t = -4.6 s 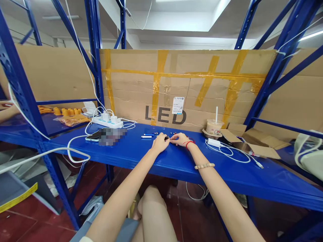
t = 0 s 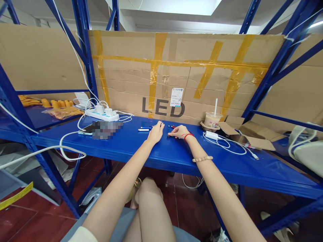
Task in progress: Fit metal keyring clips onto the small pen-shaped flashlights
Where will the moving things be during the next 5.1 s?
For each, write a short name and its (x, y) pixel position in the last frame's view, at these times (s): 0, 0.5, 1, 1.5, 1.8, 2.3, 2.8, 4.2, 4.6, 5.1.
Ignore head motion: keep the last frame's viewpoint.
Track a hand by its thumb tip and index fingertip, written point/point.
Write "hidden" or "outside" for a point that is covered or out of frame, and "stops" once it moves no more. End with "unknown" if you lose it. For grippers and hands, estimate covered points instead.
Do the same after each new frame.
small dark metal keyring clip: (169, 136) (169, 136) (169, 134) (170, 133) (172, 126) (170, 125) (170, 127) (168, 132) stops
left hand: (164, 124)/(164, 126) (164, 125)/(164, 128) (166, 126)/(165, 129) (167, 127)/(165, 131) (167, 128)/(166, 131) (168, 128)/(170, 129) (168, 128)/(170, 129) (168, 130)/(167, 132) (167, 130)/(168, 131) (165, 129)/(169, 128)
right hand: (168, 134)/(171, 135) (168, 132)/(169, 131) (169, 135)/(169, 134) (171, 132)/(171, 132) (171, 127)/(173, 127) (169, 124)/(170, 126) (170, 127)/(171, 128) (168, 131)/(170, 131) (167, 131)/(171, 133) (166, 125)/(169, 129)

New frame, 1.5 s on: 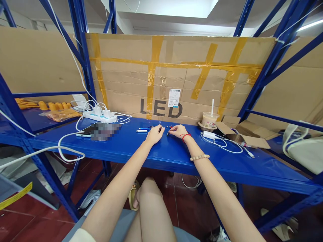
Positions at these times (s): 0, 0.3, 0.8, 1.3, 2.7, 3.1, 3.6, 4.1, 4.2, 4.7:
small dark metal keyring clip: (168, 134) (169, 127) (167, 126) (167, 128) (166, 132) (165, 133) (165, 131) stops
right hand: (169, 132)/(170, 132) (169, 127)/(171, 127) (167, 125)/(168, 127) (168, 127)/(169, 129) (167, 132)/(168, 131) (165, 132)/(169, 133) (164, 125)/(167, 130) (162, 122)/(161, 131) (163, 122)/(162, 132) (159, 128)/(167, 135)

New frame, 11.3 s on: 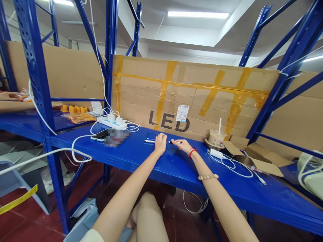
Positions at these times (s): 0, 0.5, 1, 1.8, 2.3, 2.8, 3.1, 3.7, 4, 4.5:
left hand: (164, 136)/(167, 139) (164, 136)/(167, 139) (164, 136)/(167, 139) (164, 136)/(167, 139) (164, 136)/(167, 139) (164, 136)/(167, 139) (164, 136)/(167, 139) (164, 136)/(167, 139) (164, 136)/(167, 139) (173, 143)/(172, 144)

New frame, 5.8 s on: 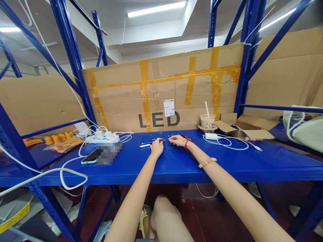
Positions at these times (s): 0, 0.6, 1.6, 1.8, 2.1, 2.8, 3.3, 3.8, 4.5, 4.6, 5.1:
red pen-shaped flashlight: (185, 137) (185, 137) (175, 137) (174, 138) (167, 138) (167, 138) (165, 139) (162, 138) (158, 136) (158, 136) (164, 139)
left hand: (162, 142)/(164, 140) (157, 144)/(160, 142) (163, 142)/(167, 142) (161, 142)/(165, 140) (168, 142)/(167, 143) (163, 141)/(168, 140) (166, 139)/(167, 139) (163, 138)/(165, 137) (160, 135)/(161, 139) (160, 135)/(161, 138) (167, 139)/(167, 140)
right hand: (167, 141)/(167, 141) (169, 146)/(166, 142) (176, 140)/(175, 138) (175, 139)/(174, 137) (166, 140)/(165, 136) (170, 140)/(166, 137) (169, 137)/(167, 137) (169, 138)/(170, 138) (183, 132)/(179, 130) (183, 132)/(179, 130) (177, 138)/(175, 139)

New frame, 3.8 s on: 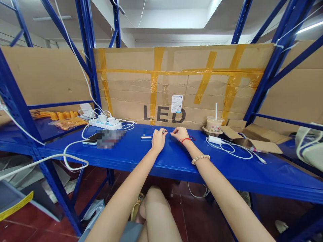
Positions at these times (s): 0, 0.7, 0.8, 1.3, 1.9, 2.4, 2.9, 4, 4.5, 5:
right hand: (171, 133)/(172, 134) (187, 130)/(183, 127) (187, 130)/(183, 127) (179, 135)/(177, 136) (175, 135)/(176, 133) (177, 138)/(176, 136) (168, 128)/(167, 128) (178, 134)/(177, 130) (172, 135)/(172, 132) (176, 134)/(179, 129)

